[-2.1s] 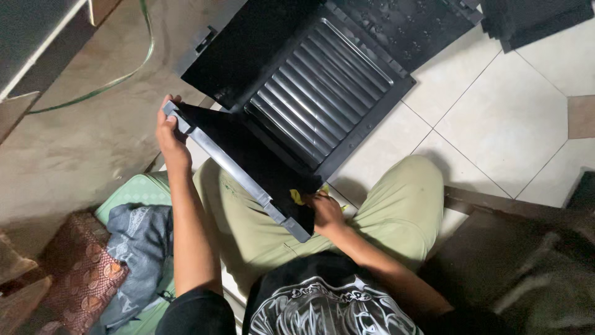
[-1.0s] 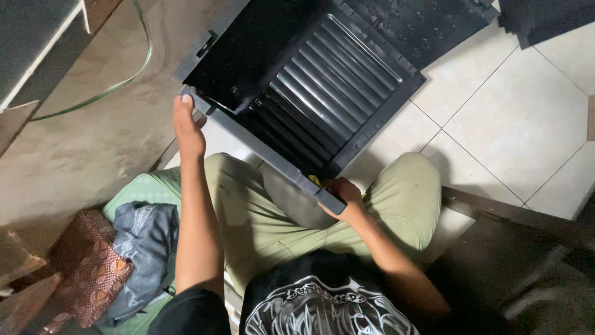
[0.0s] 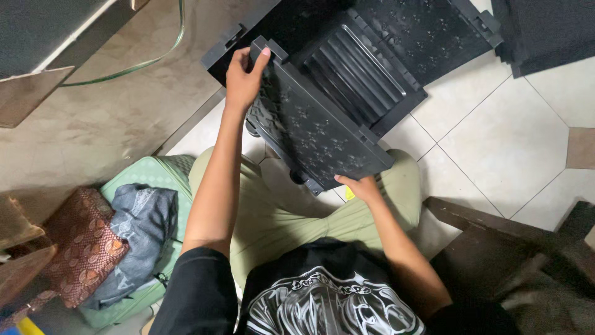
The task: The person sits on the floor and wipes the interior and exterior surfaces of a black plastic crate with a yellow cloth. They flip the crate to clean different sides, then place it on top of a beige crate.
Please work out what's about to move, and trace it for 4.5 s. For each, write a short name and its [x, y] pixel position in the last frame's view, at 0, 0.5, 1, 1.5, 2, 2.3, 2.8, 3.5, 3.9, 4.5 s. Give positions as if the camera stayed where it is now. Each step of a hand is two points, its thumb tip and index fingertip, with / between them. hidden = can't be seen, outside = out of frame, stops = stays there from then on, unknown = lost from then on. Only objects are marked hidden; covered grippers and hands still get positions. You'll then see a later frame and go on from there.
yellow cloth: [349, 194] [352, 195] [350, 187] [347, 176] [344, 161] [301, 166] [300, 166] [310, 163] [309, 163] [316, 156]
left hand: [265, 52]/[257, 51] [265, 60]/[255, 49] [262, 62]/[247, 56] [245, 66]/[231, 58] [233, 77]/[217, 60] [223, 83]/[211, 66] [225, 83]/[215, 66] [228, 83]/[223, 67] [231, 78]/[222, 60] [223, 65]/[208, 44]
right hand: [338, 177]/[342, 164] [337, 178]/[342, 165] [325, 190]/[333, 173] [329, 197]/[340, 177] [333, 174]/[342, 153] [293, 174]/[299, 151] [293, 172]/[286, 148] [302, 168]/[294, 143] [302, 167]/[293, 142] [310, 162]/[300, 135]

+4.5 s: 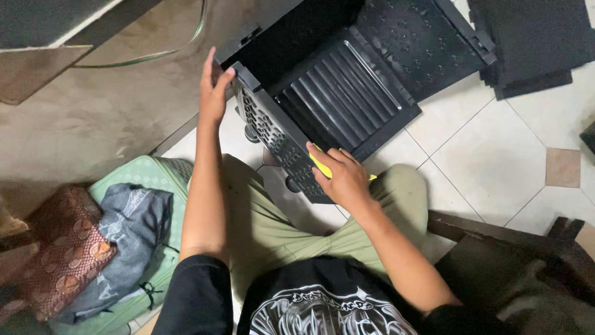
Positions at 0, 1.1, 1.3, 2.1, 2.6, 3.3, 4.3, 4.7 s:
black plastic crate: [337, 88] [361, 102] [362, 98] [346, 80] [338, 71] [345, 76] [294, 107] [295, 107]
yellow cloth: [322, 165] [386, 179] [385, 179] [311, 177] [461, 67] [428, 166] [430, 128] [419, 151]
left hand: [231, 72]/[217, 50] [265, 103]/[278, 97] [268, 104]/[277, 97] [257, 73]/[241, 52] [288, 107]/[245, 78] [265, 47]/[259, 2] [207, 28]/[206, 22] [224, 15]/[222, 8]
right hand: [314, 170]/[308, 143] [372, 187]/[378, 169] [367, 187]/[377, 172] [296, 179]/[307, 162] [455, 56]/[492, 34] [416, 160]/[427, 151] [419, 121]/[428, 113] [408, 149]/[413, 139]

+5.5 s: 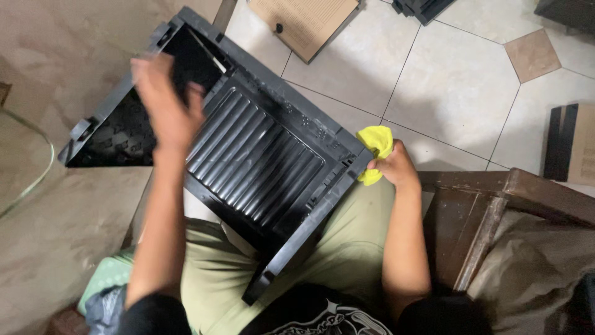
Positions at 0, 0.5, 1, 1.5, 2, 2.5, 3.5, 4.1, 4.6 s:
black plastic crate: [242, 154] [244, 102] [272, 78] [277, 67] [267, 82] [254, 101] [329, 68] [278, 87] [249, 92]
yellow cloth: [374, 152] [366, 150] [371, 139] [377, 122] [398, 119] [406, 47] outside [217, 161] [193, 161]
left hand: [193, 85]/[166, 54] [362, 128]/[362, 113] [367, 129]/[368, 115] [385, 125]/[386, 109] [392, 114]/[396, 77] [134, 99]/[110, 91] [223, 179]/[196, 156] [218, 190]/[197, 164] [194, 197]/[166, 176]
right hand: [363, 167]/[366, 141] [362, 163]/[358, 147] [369, 158]/[359, 137] [376, 131]/[375, 129] [386, 140]/[399, 121] [398, 64]/[406, 51] outside [183, 137]/[194, 143] [157, 124]/[166, 134]

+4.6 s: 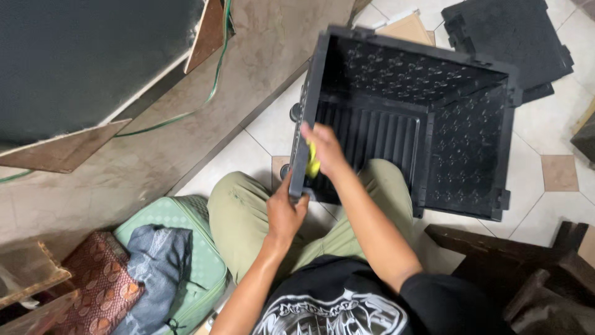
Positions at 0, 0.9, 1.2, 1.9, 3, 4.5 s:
black plastic crate: [400, 126] [405, 132] [406, 126] [407, 128] [388, 132] [379, 129]
yellow cloth: [313, 160] [328, 174] [318, 201] [318, 156] [342, 187] hidden
left hand: [304, 191]/[289, 165] [311, 191]/[301, 146] [310, 160]/[303, 121] [312, 184]/[288, 144] [266, 155]/[275, 123] [278, 121]/[280, 77]
right hand: [301, 121]/[301, 131] [320, 156]/[320, 146] [305, 213]/[313, 179] [309, 136]/[313, 137] [341, 166]/[338, 173] [260, 189]/[276, 157]

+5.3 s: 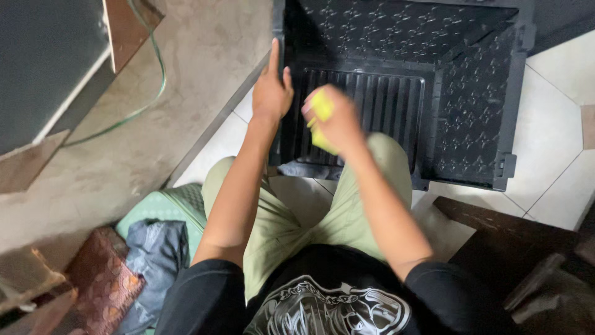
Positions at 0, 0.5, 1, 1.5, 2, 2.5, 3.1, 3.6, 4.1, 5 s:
black plastic crate: [390, 93] [387, 88] [392, 112] [386, 112] [390, 113] [378, 112] [344, 114] [344, 134] [456, 86] [456, 86]
yellow cloth: [322, 119] [416, 11] [389, 46] [300, 54] [298, 69] [303, 200] [295, 211] [297, 230] [404, 269] outside
left hand: [286, 72]/[273, 40] [292, 84]/[277, 39] [313, 161]/[279, 140] [255, 78]/[248, 68] [255, 74]/[268, 78] [251, 74]/[265, 81] [228, 74]/[229, 85] [241, 92]/[239, 105] [354, 180]/[352, 145] outside
right hand: [306, 111]/[311, 103] outside [365, 46]/[364, 32] [305, 63]/[298, 46] [286, 58]/[295, 66] [290, 207]/[303, 170] [282, 217]/[293, 190] [285, 233]/[297, 212] [422, 236]/[407, 254] outside

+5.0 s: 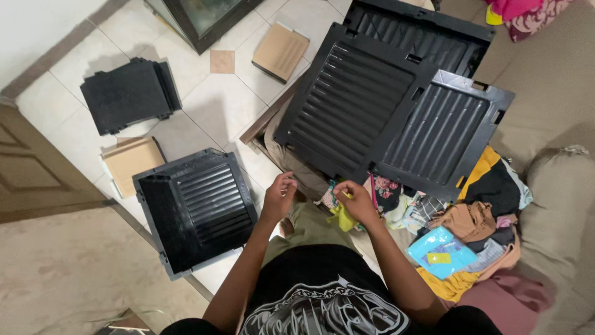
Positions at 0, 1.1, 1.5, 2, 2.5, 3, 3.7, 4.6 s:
yellow cloth: [343, 215] [310, 138] [325, 150] [328, 151] [324, 132] [321, 171] [153, 314] outside
black ribbed plastic lid: [353, 104] [353, 104] [313, 102] [301, 117] [314, 112] [268, 129] [225, 209] [244, 307]
left hand: [296, 184]/[291, 173] [246, 137]/[245, 134] [263, 115]/[261, 112] [293, 126]/[290, 127] [270, 145]/[261, 150] [228, 157]/[227, 153] [213, 312]/[203, 306] outside
right hand: [336, 194]/[336, 191] [308, 112]/[308, 122] [329, 123]/[334, 128] [322, 125]/[334, 140] [319, 115]/[320, 113] [311, 142]/[312, 139] outside outside

